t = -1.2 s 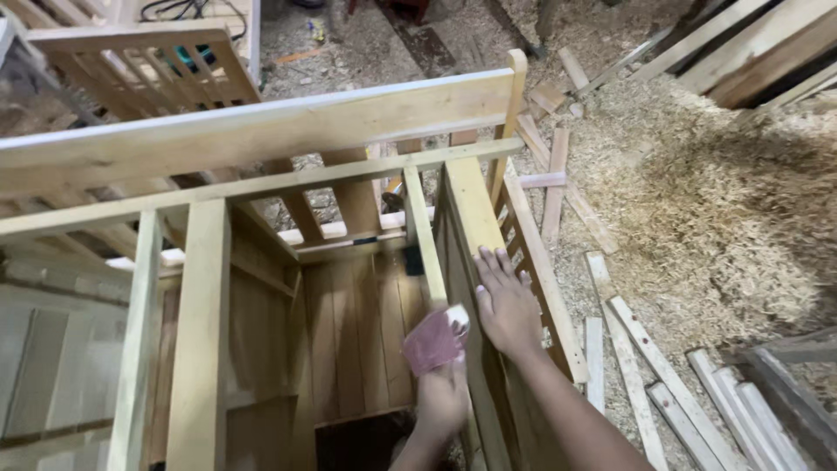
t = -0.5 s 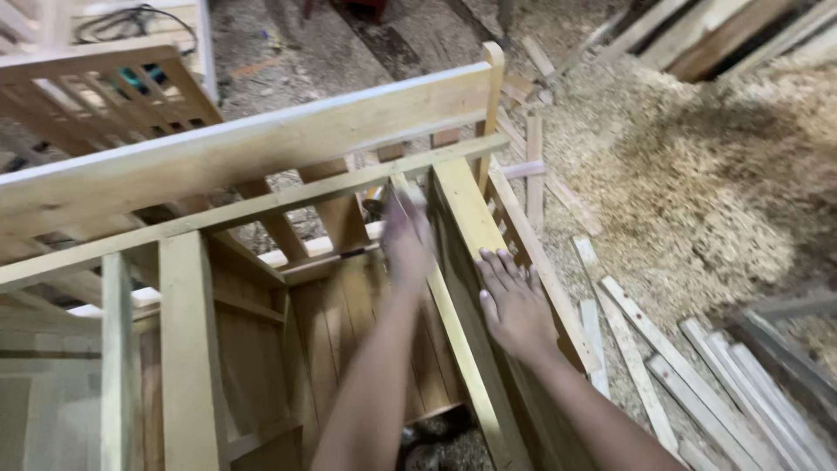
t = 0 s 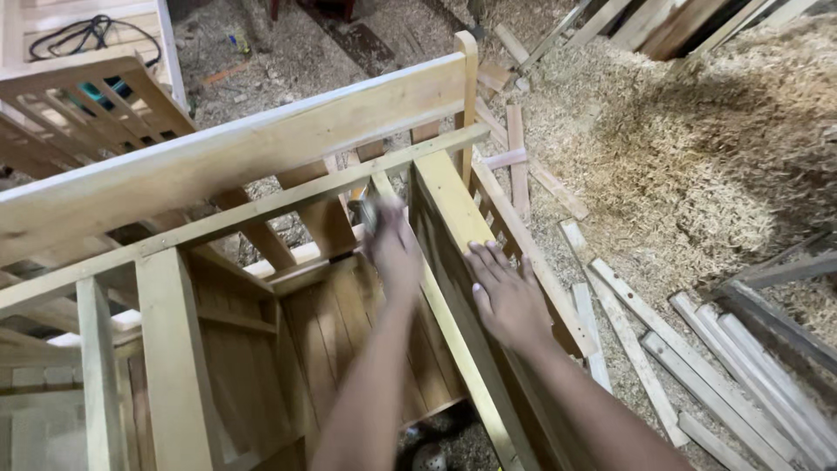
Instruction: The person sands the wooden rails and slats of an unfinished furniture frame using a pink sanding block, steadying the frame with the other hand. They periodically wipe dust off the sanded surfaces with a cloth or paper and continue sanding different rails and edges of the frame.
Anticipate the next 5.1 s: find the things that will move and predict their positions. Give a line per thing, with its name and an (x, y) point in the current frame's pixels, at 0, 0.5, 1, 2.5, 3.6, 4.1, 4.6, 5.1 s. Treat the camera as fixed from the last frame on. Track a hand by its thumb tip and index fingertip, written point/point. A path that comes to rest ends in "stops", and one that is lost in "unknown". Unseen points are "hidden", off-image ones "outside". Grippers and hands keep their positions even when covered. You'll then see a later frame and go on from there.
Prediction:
pink sandpaper sheet with white backing: (381, 217) (396, 221) (370, 221) (347, 199) (379, 251) (378, 252) (400, 302) (386, 240)
left hand: (403, 223)/(406, 214) (411, 233)/(404, 214) (399, 222)/(403, 229) (397, 211)/(390, 195) (413, 260)/(408, 234) (407, 255)/(403, 236) (425, 304)/(426, 282) (423, 273)/(419, 250)

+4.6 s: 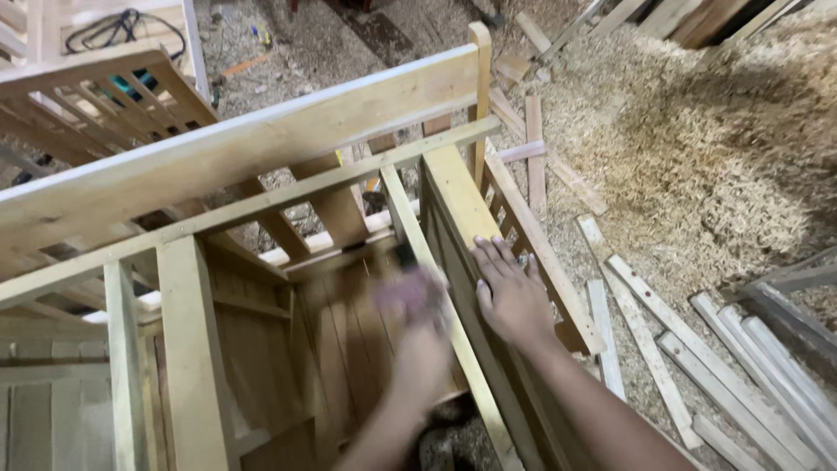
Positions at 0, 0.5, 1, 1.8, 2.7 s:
pink sandpaper sheet with white backing: (409, 293) (397, 233) (400, 212) (467, 337) (436, 290)
left hand: (434, 297)/(435, 274) (433, 266)/(429, 243) (438, 257)/(436, 237) (480, 357)/(472, 342) (454, 298)/(440, 276)
right hand: (483, 284)/(477, 246) (483, 279)/(477, 243) (511, 328)/(507, 291) (513, 337)/(506, 297) (506, 335)/(501, 296)

